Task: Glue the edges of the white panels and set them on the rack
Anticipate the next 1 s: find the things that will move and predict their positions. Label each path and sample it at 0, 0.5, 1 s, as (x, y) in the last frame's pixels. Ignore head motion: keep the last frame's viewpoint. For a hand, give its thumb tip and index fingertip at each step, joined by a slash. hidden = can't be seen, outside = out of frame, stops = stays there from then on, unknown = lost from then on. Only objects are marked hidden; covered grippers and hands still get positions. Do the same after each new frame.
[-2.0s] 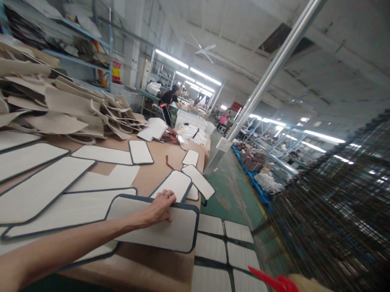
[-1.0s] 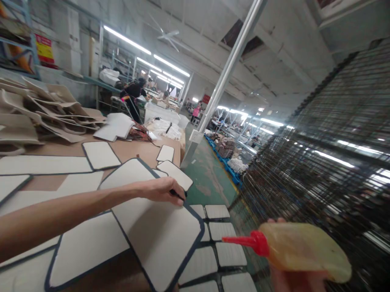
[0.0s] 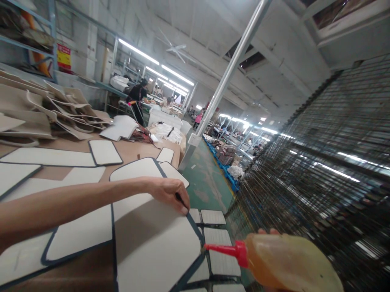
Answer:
glue bottle with red nozzle: (283, 262) (273, 257) (274, 262)
white panel with dark trim: (154, 230) (147, 229) (142, 243)
left hand: (191, 217)/(185, 220) (185, 208)/(179, 213) (180, 205)/(167, 210)
right hand: (305, 259)/(288, 241) (293, 264)/(272, 238) (250, 266)/(260, 246)

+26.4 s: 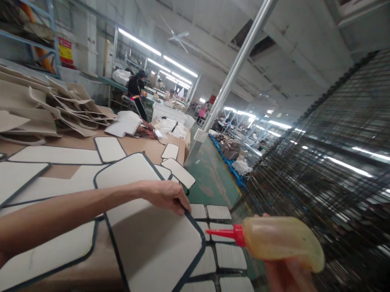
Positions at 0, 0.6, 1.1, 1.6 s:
glue bottle with red nozzle: (277, 239) outside outside (293, 289)
white panel with dark trim: (151, 223) (171, 248) (177, 246) (167, 215)
left hand: (182, 215)/(191, 219) (209, 234)/(210, 232) (213, 222)/(210, 225) (200, 196)/(197, 203)
right hand: (292, 250)/(279, 226) outside/(309, 277) outside/(332, 291) outside/(299, 272)

